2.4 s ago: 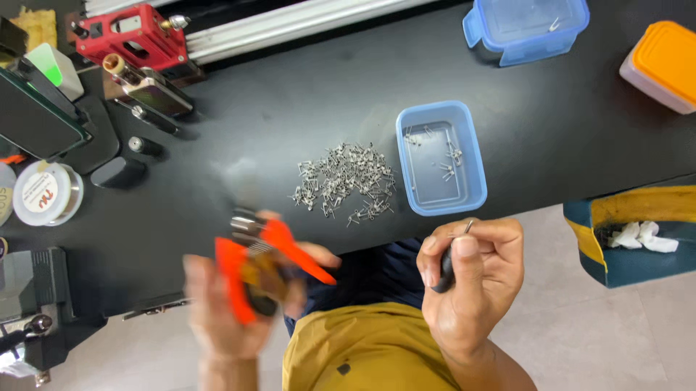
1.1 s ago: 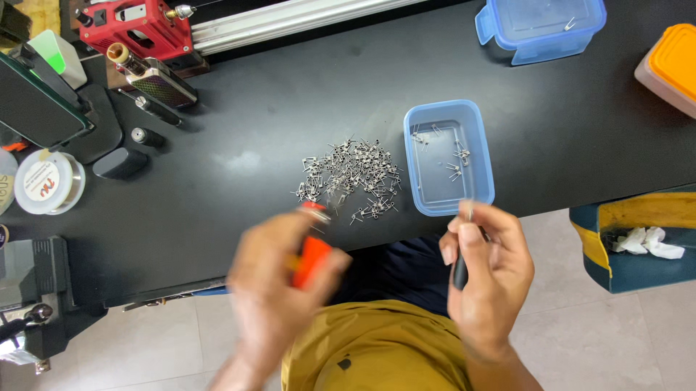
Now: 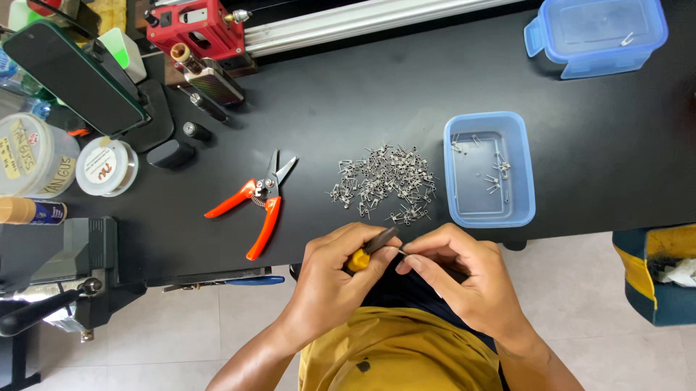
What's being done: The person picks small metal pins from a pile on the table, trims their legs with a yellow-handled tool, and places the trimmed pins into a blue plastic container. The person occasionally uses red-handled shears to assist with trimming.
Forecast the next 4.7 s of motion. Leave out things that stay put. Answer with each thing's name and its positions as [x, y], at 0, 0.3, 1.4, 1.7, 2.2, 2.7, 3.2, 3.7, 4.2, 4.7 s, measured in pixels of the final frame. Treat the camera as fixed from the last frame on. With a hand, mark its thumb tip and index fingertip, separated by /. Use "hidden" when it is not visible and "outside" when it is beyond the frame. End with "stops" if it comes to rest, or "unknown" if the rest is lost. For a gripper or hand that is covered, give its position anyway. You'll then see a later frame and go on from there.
yellow-handled pliers: [368, 252] [368, 256] [399, 291] [399, 286] [401, 275] [409, 271] [412, 279] [403, 272] [364, 235] [368, 237]
black-handled metal rod tool: [440, 267] [448, 272] [478, 285] [474, 294] [464, 273] [463, 277] [474, 290] [480, 283] [485, 256] [436, 256]
small coiled metal pin: [399, 251] [401, 256] [444, 259] [443, 265] [450, 252] [450, 256] [456, 263] [452, 258] hidden hidden
left hand: [390, 248]/[393, 245] [392, 253]/[393, 250] [403, 285]/[417, 254] [406, 287]/[418, 257] [395, 276]/[412, 249] [401, 270]/[421, 245] [390, 274]/[421, 253] [389, 264]/[415, 245] [370, 230]/[375, 212] [386, 229]/[382, 224]
right hand: [410, 259]/[406, 255] [410, 266]/[412, 239] [456, 264]/[462, 255] [457, 263]/[453, 273] [460, 261]/[453, 254] [459, 263]/[455, 259] [469, 257]/[456, 271] [457, 262]/[466, 256] [483, 233]/[478, 210] [421, 241]/[402, 222]

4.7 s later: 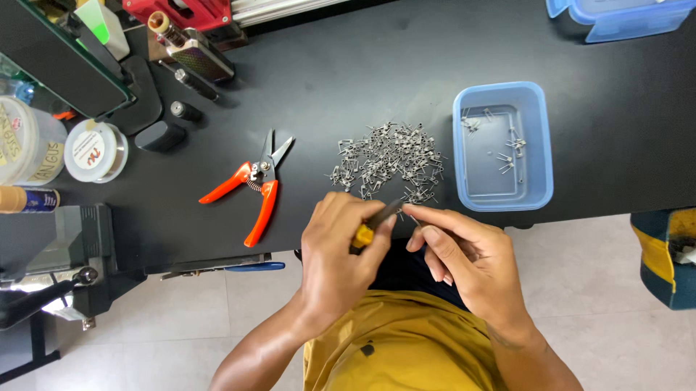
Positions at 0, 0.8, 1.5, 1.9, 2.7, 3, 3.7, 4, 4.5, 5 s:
yellow-handled pliers: [371, 227] [382, 247] [403, 262] [398, 276] [408, 268] [412, 270] [404, 272] [402, 275] [368, 205] [352, 217]
black-handled metal rod tool: [444, 245] [460, 250] [477, 267] [469, 275] [464, 273] [469, 277] [485, 283] [480, 278] [473, 244] [433, 247]
small coiled metal pin: [400, 213] [415, 224] [444, 235] [446, 251] [450, 250] [451, 251] [453, 253] [465, 251] hidden hidden
left hand: [390, 218]/[386, 212] [396, 236]/[396, 223] [404, 262]/[416, 225] [401, 269]/[415, 239] [402, 263]/[424, 235] [408, 268]/[428, 238] [392, 265]/[419, 237] [385, 267]/[415, 243] [368, 205]/[368, 194] [388, 217]/[387, 214]
right hand: [428, 230]/[407, 209] [426, 235]/[416, 217] [452, 244]/[456, 233] [459, 255]/[452, 248] [464, 256]/[457, 251] [461, 259]/[460, 256] [459, 261]/[469, 254] [475, 259]/[472, 260] [461, 233]/[454, 206] [412, 235]/[400, 226]

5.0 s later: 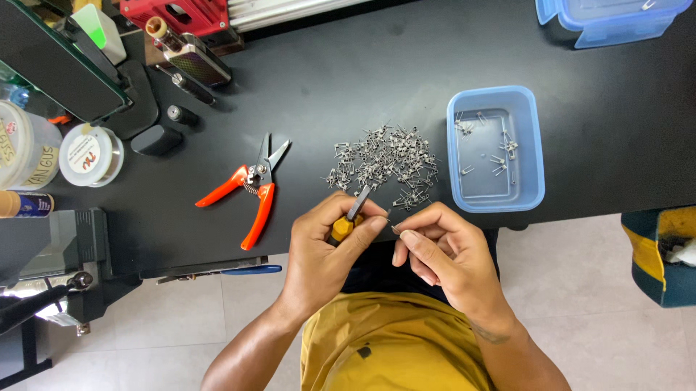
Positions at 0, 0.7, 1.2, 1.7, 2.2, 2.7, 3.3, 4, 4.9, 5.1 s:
red-handled shears: [257, 181] [257, 181] [257, 181] [257, 181] [257, 181] [257, 181] [257, 181] [255, 185] [433, 292] [449, 285]
yellow-handled pliers: [348, 218] [382, 248] [387, 274] [384, 270] [397, 269] [394, 281] [394, 267] [245, 212] [403, 312] hidden
black-handled metal rod tool: [428, 248] [458, 257] [464, 272] [450, 279] [451, 275] [464, 284] [465, 275] [513, 277] [471, 278] [473, 279]
small coiled metal pin: [389, 219] [416, 226] [430, 241] [428, 246] [436, 252] [444, 255] [445, 248] [534, 239] [514, 244] [513, 245]
left hand: [384, 218]/[383, 215] [385, 250]/[397, 215] [387, 269]/[401, 236] [389, 264]/[399, 234] [392, 264]/[410, 237] [393, 276]/[415, 249] [383, 262]/[407, 237] [292, 214]/[234, 168] [446, 328]/[442, 259] [463, 314]/[453, 252]
right hand: [407, 236]/[396, 227] [426, 232]/[428, 226] [441, 248]/[447, 238] [443, 251]/[434, 249] [447, 260]/[442, 255] [453, 247]/[442, 260] [455, 253]/[455, 255] [540, 250]/[533, 251] [504, 254]/[498, 254] [503, 254]/[500, 256]

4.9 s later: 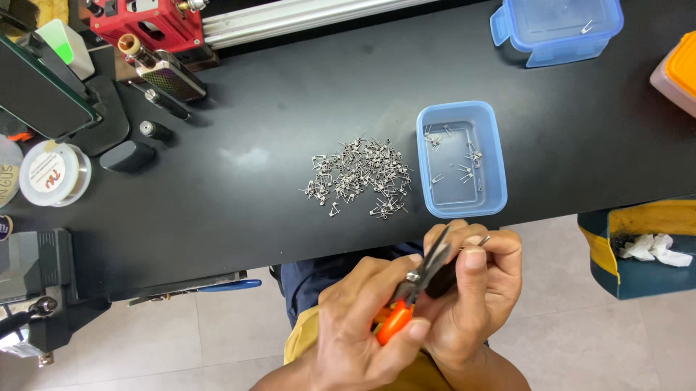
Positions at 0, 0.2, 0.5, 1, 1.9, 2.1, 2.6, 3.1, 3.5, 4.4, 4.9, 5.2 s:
red-handled shears: [409, 291] [424, 284] [427, 279] [429, 281] [228, 201] stops
yellow-handled pliers: [383, 313] hidden hidden hidden [322, 224] [306, 227] [325, 262] [334, 272] [365, 251] [374, 277] [366, 265] [375, 267]
black-handled metal rod tool: [444, 277] [446, 277] [446, 278] [448, 280] [463, 235] [450, 234] [419, 287] [424, 292] [457, 258] [449, 269] [435, 258] [433, 265]
open blue plastic container: [461, 159] [461, 159] [461, 159] [461, 159] [452, 150] [441, 149] stops
small coiled metal pin: hidden hidden hidden hidden hidden hidden [366, 241] [382, 263] [415, 223] [414, 244] [412, 230] [417, 241]
left hand: [423, 325]/[417, 260] [438, 311]/[427, 254] [443, 305]/[429, 252] [440, 306]/[422, 257] [313, 225]/[316, 218] [322, 215]/[316, 209] [363, 244]/[356, 247] [382, 265]/[371, 264] [375, 253]/[385, 218] [377, 275]/[387, 242] [370, 265]/[378, 228] [370, 265]/[387, 237]
right hand: [472, 252]/[468, 253] [471, 252]/[469, 254] [469, 252]/[464, 253] [470, 250]/[468, 255] [443, 222]/[438, 196] [434, 226]/[433, 188] [404, 260]/[374, 241] [401, 272]/[382, 260] [425, 234]/[426, 227] [423, 248]/[423, 241] [422, 247]/[415, 232] [427, 251]/[424, 246]

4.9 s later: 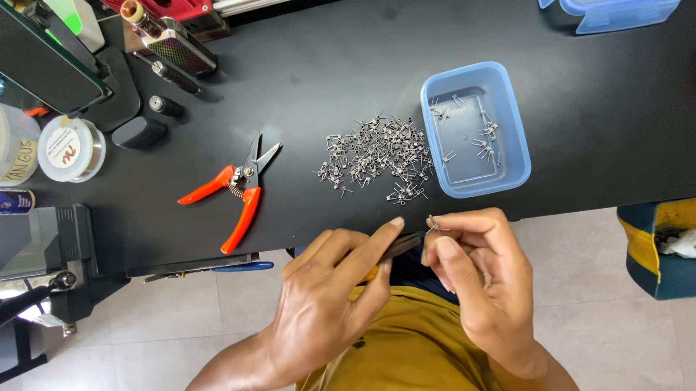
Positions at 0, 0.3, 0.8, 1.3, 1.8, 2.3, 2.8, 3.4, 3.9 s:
yellow-handled pliers: [381, 261] [391, 264] [397, 275] [393, 261] [380, 265] [365, 194] [361, 256] [376, 250] [387, 269]
black-handled metal rod tool: [457, 256] [454, 264] [462, 284] [477, 269] [481, 260] [455, 235] [424, 267] [458, 253] [465, 271]
small coiled metal pin: [433, 225] [437, 237] [442, 249] [446, 237] [467, 229] hidden hidden hidden hidden
small coiled metal pin: hidden hidden hidden hidden hidden hidden [386, 230] [418, 225] [433, 237]
left hand: [385, 261]/[395, 222] [385, 261]/[405, 232] [398, 275]/[414, 241] [380, 254]/[404, 230] [377, 258]/[393, 225] [360, 196]/[364, 182] [358, 239]/[374, 222] [381, 249]/[397, 214] [394, 266]/[404, 230]
right hand: [443, 244]/[435, 226] [448, 249]/[445, 242] [453, 249]/[449, 256] [454, 238]/[456, 241] [476, 235]/[478, 241] [442, 219]/[431, 192] [403, 236]/[375, 217] [427, 229]/[427, 217] [438, 245]/[448, 235]

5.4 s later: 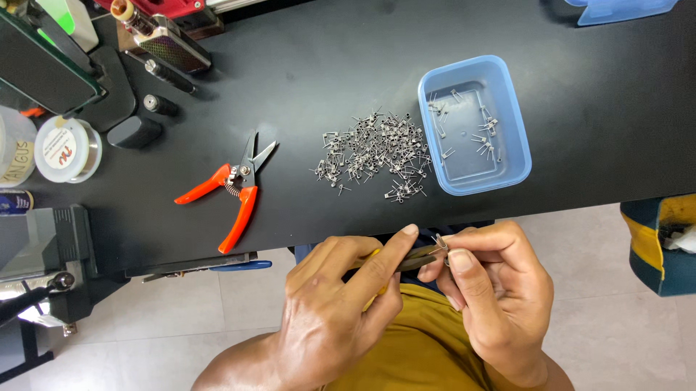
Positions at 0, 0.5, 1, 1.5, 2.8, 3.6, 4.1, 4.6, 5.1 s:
yellow-handled pliers: [394, 264] [405, 271] [394, 261] [355, 243] [381, 244] [387, 273] [382, 264] [401, 267] [404, 261]
black-handled metal rod tool: [459, 268] [465, 285] [479, 271] [493, 247] [468, 255] [466, 269] [460, 261] [464, 269] [471, 272]
small coiled metal pin: [444, 247] [447, 252] [447, 240] [473, 216] hidden hidden hidden hidden hidden
small coiled metal pin: hidden hidden hidden hidden [423, 219] [437, 242] [445, 229] [444, 241] [451, 239]
left hand: [384, 258]/[410, 231] [392, 263]/[418, 238] [381, 254]/[408, 230] [363, 232]/[374, 202] [386, 246]/[399, 207] [394, 269]/[406, 231] [381, 262]/[396, 226] [400, 259]/[422, 231] [397, 254]/[421, 229]
right hand: [457, 254]/[449, 247] [460, 253]/[451, 251] [455, 246]/[463, 241] [481, 220]/[480, 225] [432, 228]/[439, 218] [451, 244]/[440, 239] [463, 244]/[447, 232] [455, 250]/[451, 250] [463, 241]/[461, 247]

